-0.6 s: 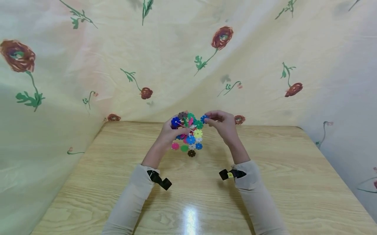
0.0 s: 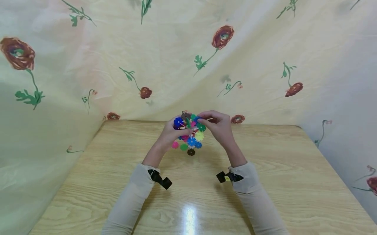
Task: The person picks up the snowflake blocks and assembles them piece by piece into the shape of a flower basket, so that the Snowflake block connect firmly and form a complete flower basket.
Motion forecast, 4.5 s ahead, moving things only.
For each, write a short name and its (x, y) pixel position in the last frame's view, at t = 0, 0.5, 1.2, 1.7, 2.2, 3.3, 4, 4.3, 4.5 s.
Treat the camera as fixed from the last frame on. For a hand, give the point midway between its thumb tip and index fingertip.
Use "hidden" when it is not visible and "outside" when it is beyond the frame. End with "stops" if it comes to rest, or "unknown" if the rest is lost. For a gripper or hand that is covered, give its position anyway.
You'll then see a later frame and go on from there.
green snowflake block: (202, 127) (207, 131) (225, 159) (225, 159) (225, 159) (225, 158) (209, 130) (204, 131) (203, 132)
right hand: (204, 118) (203, 118) (203, 120) (206, 117) (227, 143) (230, 157) (214, 126) (210, 125) (208, 126)

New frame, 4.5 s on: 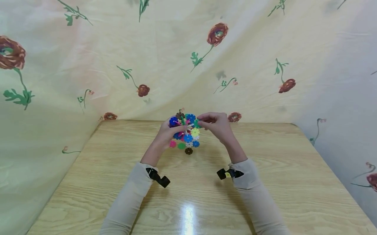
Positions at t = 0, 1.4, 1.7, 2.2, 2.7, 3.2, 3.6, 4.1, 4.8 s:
multicolored snowflake block basket: (184, 127) (186, 126) (187, 121) (184, 119) (184, 119) (181, 120) (183, 122) (186, 125) (189, 126)
blue snowflake block: (191, 118) (193, 117) (197, 113) (195, 112) (194, 113) (193, 116) (195, 120) (197, 123) (200, 126)
green snowflake block: (197, 123) (198, 123) (199, 120) (196, 121) (195, 121) (192, 123) (194, 128) (196, 131) (199, 134)
blue snowflake block: (196, 144) (196, 144) (196, 144) (196, 144) (196, 144) (196, 144) (196, 144) (198, 143) (206, 133)
left hand: (192, 122) (194, 121) (193, 118) (190, 113) (188, 112) (185, 113) (188, 115) (191, 117) (193, 119)
right hand: (204, 120) (203, 119) (205, 116) (202, 117) (203, 118) (205, 137) (202, 142) (204, 144) (212, 131)

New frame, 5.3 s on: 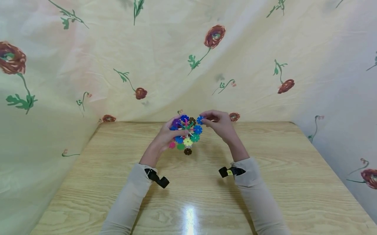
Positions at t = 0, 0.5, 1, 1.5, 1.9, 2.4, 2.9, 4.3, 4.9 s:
multicolored snowflake block basket: (186, 130) (186, 130) (185, 131) (185, 131) (185, 131) (185, 131) (186, 128) (178, 121) (179, 123)
blue snowflake block: (198, 130) (198, 129) (198, 131) (197, 131) (197, 131) (196, 131) (197, 129) (190, 122) (191, 125)
green snowflake block: (195, 138) (196, 138) (195, 139) (194, 139) (195, 139) (194, 139) (195, 136) (186, 129) (186, 131)
blue snowflake block: (200, 120) (197, 120) (193, 121) (192, 122) (192, 122) (191, 122) (194, 121) (187, 114) (188, 116)
left hand: (192, 123) (192, 122) (192, 124) (191, 124) (192, 124) (191, 123) (190, 120) (181, 113) (182, 115)
right hand: (207, 118) (203, 117) (201, 119) (200, 121) (200, 121) (200, 122) (202, 119) (203, 130) (200, 138)

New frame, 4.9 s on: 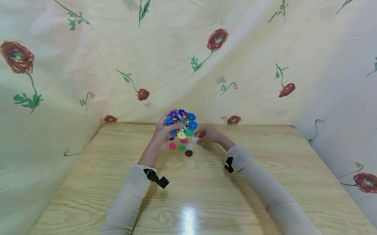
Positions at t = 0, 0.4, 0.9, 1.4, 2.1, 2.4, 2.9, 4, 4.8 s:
multicolored snowflake block basket: (181, 124) (182, 126) (184, 128) (187, 131) (190, 134) stops
blue snowflake block: (193, 126) (194, 128) (195, 130) (199, 136) (199, 140) (200, 140) (200, 140) (199, 141) (197, 141)
green snowflake block: (189, 132) (190, 134) (191, 137) (194, 142) (194, 145) stops
blue snowflake block: (191, 117) (192, 119) (194, 122) (199, 127) (201, 132) (201, 133) (201, 133) (201, 134) (198, 134)
white snowflake block: (195, 139) (196, 141) (201, 148) (205, 134) (200, 122) (198, 125) (195, 125) (195, 127) (191, 127)
left hand: (185, 116) (186, 118) (188, 120) (192, 124) (195, 127) stops
right hand: (202, 139) (202, 142) (207, 147) (211, 132) (208, 120) (205, 122) (203, 123) (203, 125) (199, 126)

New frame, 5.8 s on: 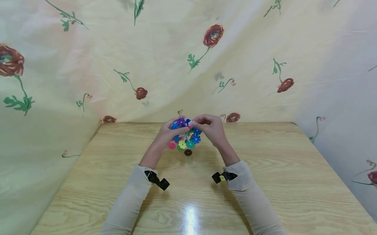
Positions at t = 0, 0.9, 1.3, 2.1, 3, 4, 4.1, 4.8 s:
multicolored snowflake block basket: (186, 133) (184, 125) (182, 122) (178, 121) (182, 125) (187, 130) stops
blue snowflake block: (196, 139) (190, 135) (187, 132) (183, 130) (187, 136) (191, 140) stops
green snowflake block: (190, 144) (182, 136) (179, 133) (176, 131) (179, 136) (183, 140) stops
blue snowflake block: (197, 131) (194, 129) (192, 125) (188, 123) (193, 130) (197, 135) stops
white snowflake block: (191, 124) (194, 119) (192, 117) (188, 115) (193, 121) (199, 127) stops
white snowflake block: hidden (189, 144) (189, 144) (189, 144) (201, 137) (195, 120) stops
left hand: (193, 122) (187, 116) (185, 113) (182, 111) (186, 116) (192, 120) stops
right hand: (198, 122) (201, 118) (208, 111) (195, 144) (206, 134) (203, 117) stops

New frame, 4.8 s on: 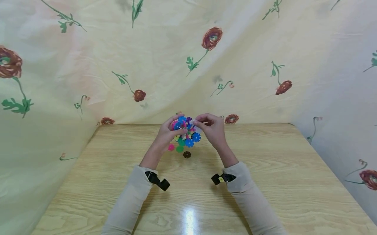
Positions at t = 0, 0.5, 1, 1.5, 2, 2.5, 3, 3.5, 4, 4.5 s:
multicolored snowflake block basket: (186, 131) (185, 133) (186, 133) (185, 133) (184, 130) (184, 124) (179, 124) (177, 123) stops
blue snowflake block: (189, 143) (189, 145) (190, 144) (189, 145) (188, 141) (185, 135) (178, 136) (174, 135) stops
blue snowflake block: (196, 137) (196, 139) (196, 139) (196, 139) (194, 136) (193, 133) (186, 134) (182, 133) stops
white snowflake block: (198, 130) (198, 132) (198, 132) (196, 132) (196, 130) (196, 127) (191, 128) (188, 127) stops
left hand: (191, 121) (192, 124) (193, 124) (192, 124) (190, 119) (190, 118) (184, 115) (180, 114) stops
right hand: (200, 121) (200, 123) (199, 123) (198, 123) (199, 120) (204, 117) (199, 119) (200, 131) (194, 152) (191, 155)

